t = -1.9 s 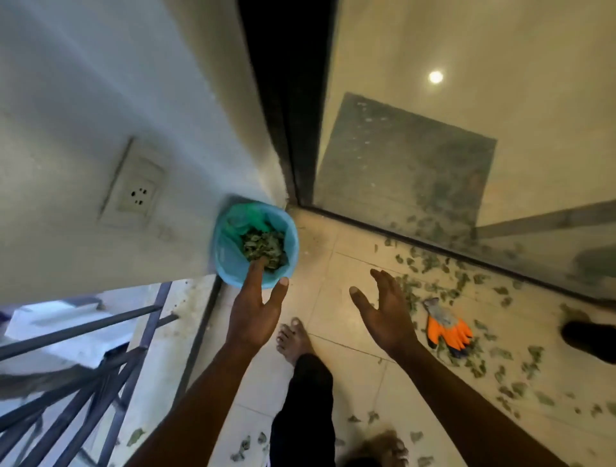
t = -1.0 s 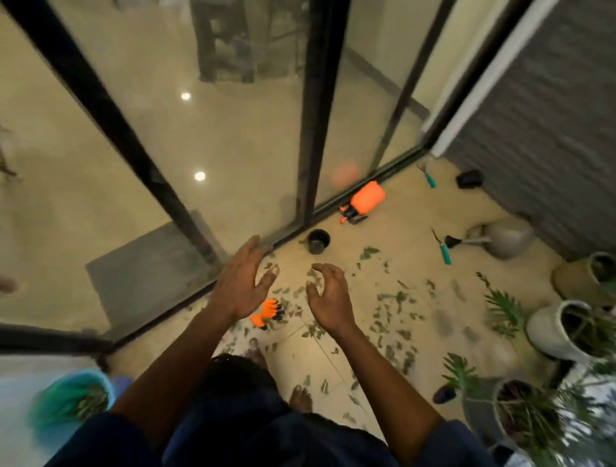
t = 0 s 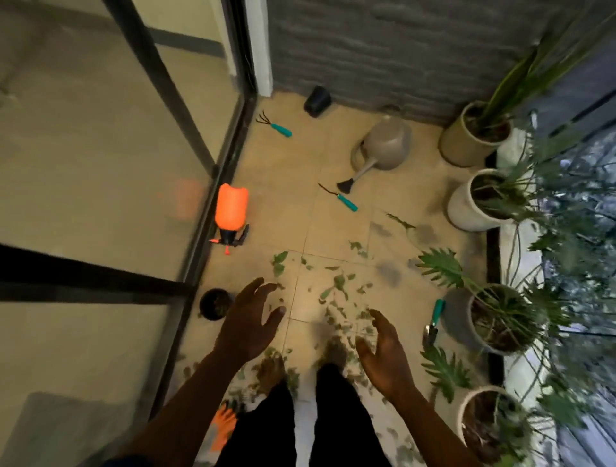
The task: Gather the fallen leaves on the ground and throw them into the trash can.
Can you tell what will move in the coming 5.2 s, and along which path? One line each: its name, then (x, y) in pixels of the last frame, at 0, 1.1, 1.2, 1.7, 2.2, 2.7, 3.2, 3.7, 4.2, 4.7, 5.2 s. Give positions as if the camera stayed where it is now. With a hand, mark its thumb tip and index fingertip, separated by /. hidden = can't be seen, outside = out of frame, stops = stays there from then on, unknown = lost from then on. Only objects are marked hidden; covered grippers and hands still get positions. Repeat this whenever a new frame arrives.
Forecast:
first bunch of green leaves: (280, 262) (283, 262) (295, 258) (342, 273) (350, 281) (351, 275) (349, 278) (352, 287) (344, 283) (345, 283) (343, 290)
left hand: (283, 306)/(275, 286) (281, 263)/(264, 251) (298, 261)/(283, 249) (335, 264)/(326, 246) (350, 270)/(348, 250) (350, 253)/(344, 235) (351, 254)/(346, 236) (352, 291)/(356, 276) (346, 290)/(341, 273) (340, 291)/(331, 275) (344, 297)/(347, 275)
right hand: (357, 341)/(370, 316) (318, 266)/(320, 255) (322, 266)/(323, 254) (368, 273)/(377, 264) (379, 257)/(393, 245) (404, 230)/(423, 225) (343, 270)/(344, 253) (349, 294)/(361, 280) (344, 290)/(350, 277) (345, 292)/(355, 279) (343, 292)/(350, 275)

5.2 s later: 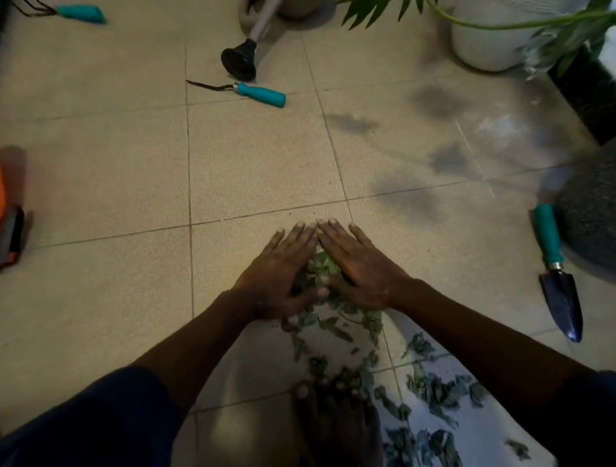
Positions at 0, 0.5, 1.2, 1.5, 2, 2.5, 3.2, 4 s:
first bunch of green leaves: (321, 272) (322, 269) (300, 227) (180, 200) hidden hidden hidden hidden
left hand: (326, 288)/(316, 233) (329, 281)/(310, 253) (292, 205)/(285, 227) (139, 186)/(168, 238) unknown
right hand: (320, 277)/(321, 230) (319, 273)/(325, 248) (313, 199)/(301, 222) (194, 179)/(183, 225) unknown

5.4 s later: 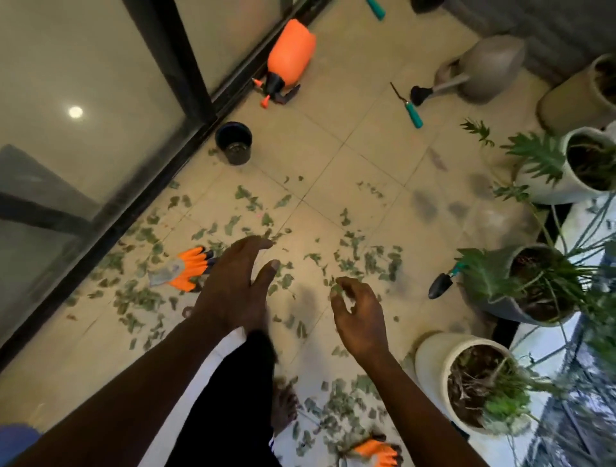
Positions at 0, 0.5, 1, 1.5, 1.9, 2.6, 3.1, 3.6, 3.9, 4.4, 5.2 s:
second bunch of green leaves: (250, 207) (250, 207) (250, 207) (250, 207) (253, 210) (252, 217) (255, 208) (256, 220) (256, 220) (256, 220) (261, 223)
small black plastic pot: (234, 143) (234, 143) (234, 143) (234, 143) (234, 143) (234, 143) (234, 143) (252, 137) (287, 135) (283, 140) (283, 140)
left hand: (273, 262)/(270, 247) (327, 200)/(322, 194) (317, 197)/(312, 181) (293, 200)/(285, 186) (261, 210)/(246, 201) (238, 227)/(221, 220) (262, 204)/(243, 190) (252, 144)/(247, 142) (284, 147)/(276, 133) (248, 186)/(239, 169) (270, 241)/(252, 214)
right hand: (335, 291)/(338, 278) (353, 229)/(369, 211) (371, 201)/(394, 190) (312, 204)/(317, 182) (288, 207)/(290, 184) (262, 209)/(265, 187) (255, 206)/(250, 186) (259, 193)/(258, 181) stops

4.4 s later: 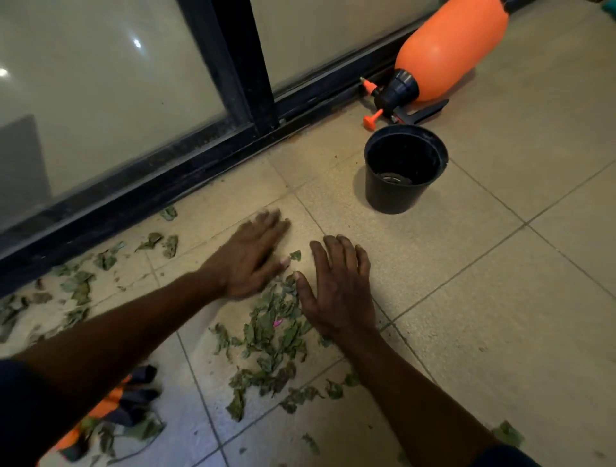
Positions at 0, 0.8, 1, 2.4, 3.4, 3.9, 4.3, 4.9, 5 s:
second bunch of green leaves: (269, 332) (281, 347) (284, 341) (262, 325) (260, 322) (98, 317) hidden hidden hidden
left hand: (286, 253)/(284, 214) (284, 407)/(268, 318) (304, 368)/(277, 291) (262, 329)/(243, 266) (270, 317)/(263, 308) (52, 291)/(93, 299) unknown
right hand: (303, 272)/(319, 244) (310, 272)/(311, 248) (288, 299)/(296, 262) (267, 313)/(283, 260) (254, 316)/(275, 306) (119, 268)/(115, 281) unknown

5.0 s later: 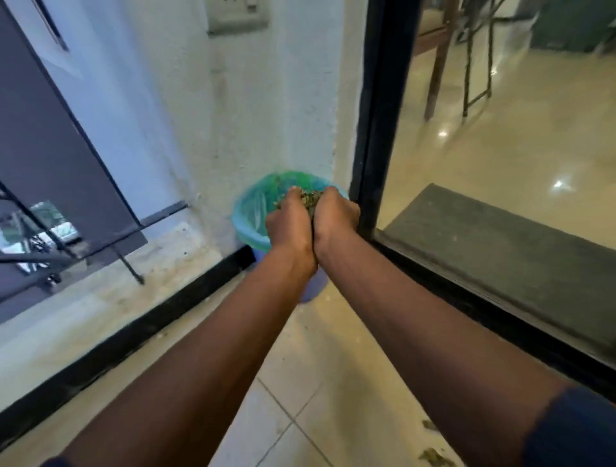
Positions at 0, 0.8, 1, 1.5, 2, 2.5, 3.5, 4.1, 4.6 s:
third bunch of green leaves: (508, 447) (508, 447) (508, 447) (508, 447) (527, 463) outside outside outside outside
left hand: (296, 195)/(307, 201) (375, 310)/(374, 312) outside/(435, 453) outside/(444, 428) outside/(512, 438) outside/(535, 420) (609, 448)/(598, 409) outside outside
right hand: (321, 199)/(308, 205) (401, 323)/(398, 319) outside outside outside outside outside outside outside

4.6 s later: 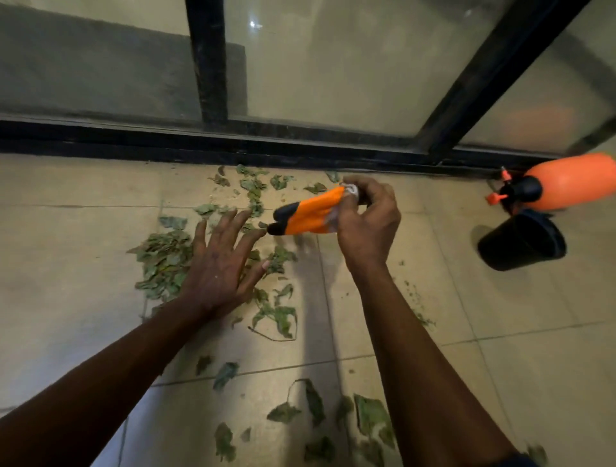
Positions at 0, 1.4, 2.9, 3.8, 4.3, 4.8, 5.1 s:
third bunch of green leaves: (168, 262) (201, 275) (211, 293) (233, 260) (187, 243) outside outside
orange and grey gardening glove: (313, 213) (385, 211) (385, 211) (385, 211) (385, 211) hidden hidden
left hand: (265, 259)/(259, 229) (231, 256)/(230, 237) (222, 323)/(209, 266) (210, 242)/(216, 246) (133, 227)/(165, 213) outside unknown
right hand: (353, 190)/(348, 176) (243, 304)/(263, 264) (211, 301)/(224, 266) (356, 200)/(373, 189) (357, 193)/(374, 185) outside unknown

